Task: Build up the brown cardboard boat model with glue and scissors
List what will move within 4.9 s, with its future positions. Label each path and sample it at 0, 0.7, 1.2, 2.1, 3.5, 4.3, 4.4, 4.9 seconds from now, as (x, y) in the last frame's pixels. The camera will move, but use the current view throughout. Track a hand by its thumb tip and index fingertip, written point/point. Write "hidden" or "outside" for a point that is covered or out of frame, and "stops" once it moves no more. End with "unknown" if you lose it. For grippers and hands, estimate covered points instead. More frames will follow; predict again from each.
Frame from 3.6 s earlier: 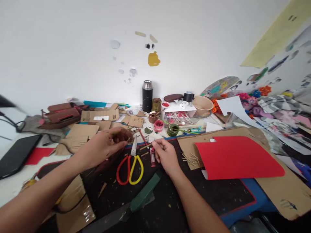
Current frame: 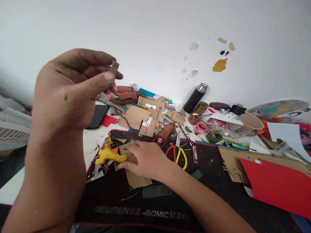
yellow hot glue gun: (107, 155) (112, 148) (129, 140) (132, 137) (166, 129) (162, 132) stops
small cardboard strip: (115, 68) (70, 41) (101, 112) (113, 120) (152, 127) (150, 127) stops
left hand: (125, 78)/(115, 61) (81, 61)/(65, 21) (103, 116)/(103, 109) (114, 123)/(114, 118) (157, 128)/(151, 126) (153, 128)/(146, 125) (153, 129)/(147, 126) (153, 129)/(147, 128)
right hand: (115, 166)/(123, 149) (106, 159)/(115, 153) (117, 146)/(124, 151) (121, 137)/(124, 146) (171, 130)/(168, 142) (164, 134)/(164, 150) (164, 134)/(165, 151) (164, 133)/(166, 153)

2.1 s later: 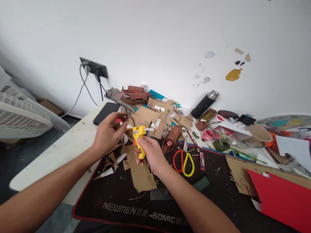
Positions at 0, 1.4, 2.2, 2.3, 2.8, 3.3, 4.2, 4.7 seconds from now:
yellow hot glue gun: (138, 137) (173, 132) (168, 135) stops
small cardboard strip: (127, 119) (165, 129) (162, 129) stops
left hand: (128, 122)/(128, 117) (170, 131)/(163, 128) (166, 131)/(158, 127) (166, 131)/(159, 128) (165, 131)/(159, 129) stops
right hand: (136, 137)/(136, 146) (184, 134)/(178, 146) (176, 137)/(173, 153) (176, 137)/(174, 155) stops

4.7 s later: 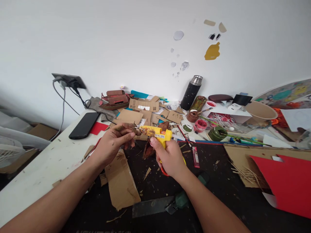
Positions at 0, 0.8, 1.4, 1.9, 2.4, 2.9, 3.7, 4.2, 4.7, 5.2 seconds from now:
yellow hot glue gun: (159, 135) (158, 136) (157, 136) (156, 136) (141, 145) (105, 150) (101, 159) (118, 163) stops
small cardboard strip: (137, 131) (136, 131) (135, 131) (134, 131) (100, 110) (77, 118) (86, 122) (126, 121) (147, 123) (148, 128)
left hand: (137, 133)/(135, 132) (138, 132)/(134, 128) (138, 132)/(133, 127) (138, 132)/(132, 127) (102, 111)/(97, 106) (80, 120)/(76, 115) (91, 125)/(86, 122) (130, 125)/(125, 121) (150, 126)/(143, 123) (152, 130)/(146, 131)
right hand: (151, 137)/(158, 158) (150, 138)/(157, 158) (148, 139)/(153, 155) (149, 139)/(156, 152) (133, 149)/(139, 153) (108, 156)/(116, 149) (111, 159)/(120, 155) (183, 146)/(181, 145) (186, 148)/(183, 146) (184, 147)/(182, 147)

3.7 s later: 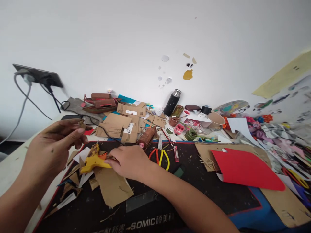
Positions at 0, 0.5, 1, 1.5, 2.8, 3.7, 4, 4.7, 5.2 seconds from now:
yellow hot glue gun: (93, 162) (119, 153) stops
small cardboard strip: (84, 126) (125, 125) (142, 127) (143, 131) (144, 154) (147, 157) (147, 156) (148, 158) (148, 158)
thin wooden stick: hidden hidden (164, 147) (163, 146) (149, 153) (149, 158) stops
left hand: (90, 129)/(83, 126) (130, 129)/(123, 125) (146, 129)/(139, 127) (146, 133)/(139, 133) (146, 156)/(142, 161) (150, 156)/(146, 164) (149, 156)/(148, 163) (151, 158)/(148, 159) (153, 158)/(147, 161)
right hand: (104, 161)/(111, 157) (167, 145)/(165, 145) (169, 147)/(166, 146) (167, 146)/(165, 146) (154, 154)/(153, 153) (155, 158)/(154, 158) (156, 158)/(154, 157) (155, 160)/(154, 158) (153, 161)/(153, 159)

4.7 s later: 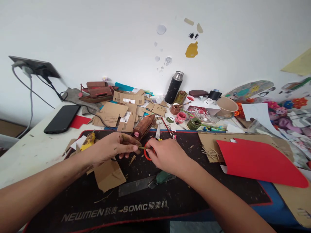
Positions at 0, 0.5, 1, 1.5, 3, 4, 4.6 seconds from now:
small cardboard strip: (139, 148) (139, 147) (136, 139) (137, 140) (138, 141) (138, 143) (134, 143)
left hand: (141, 148)/(141, 148) (143, 148)/(140, 150) (135, 138)/(133, 141) (138, 140)/(133, 143) (142, 141)/(138, 141) (140, 143)/(135, 145) (134, 136)/(136, 141)
right hand: (148, 150)/(149, 148) (147, 151)/(147, 149) (150, 149)/(149, 148) (147, 145)/(149, 152) (149, 145)/(152, 154) stops

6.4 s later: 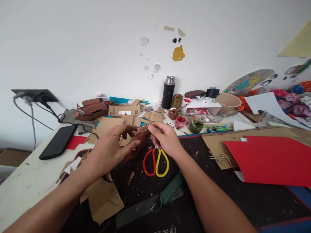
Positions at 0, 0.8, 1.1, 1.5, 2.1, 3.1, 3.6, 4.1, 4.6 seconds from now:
small cardboard strip: (139, 132) hidden hidden hidden (134, 131) (136, 138) stops
thin wooden stick: (146, 128) (145, 128) (144, 128) (145, 128) (144, 127) (142, 133) stops
left hand: (140, 139)/(136, 132) (139, 136)/(135, 136) (138, 135)/(134, 137) (139, 135)/(133, 138) (134, 129)/(132, 141) (137, 137)/(135, 151) (139, 137)/(136, 151) (138, 141)/(135, 150) (138, 141)/(136, 149)
right hand: (147, 125)/(148, 131) (147, 125)/(148, 131) (147, 126)/(147, 131) (147, 126)/(147, 132) (146, 127)/(146, 132) (143, 132)/(142, 135) (143, 131)/(143, 135) (143, 131)/(143, 134) (147, 127)/(145, 133)

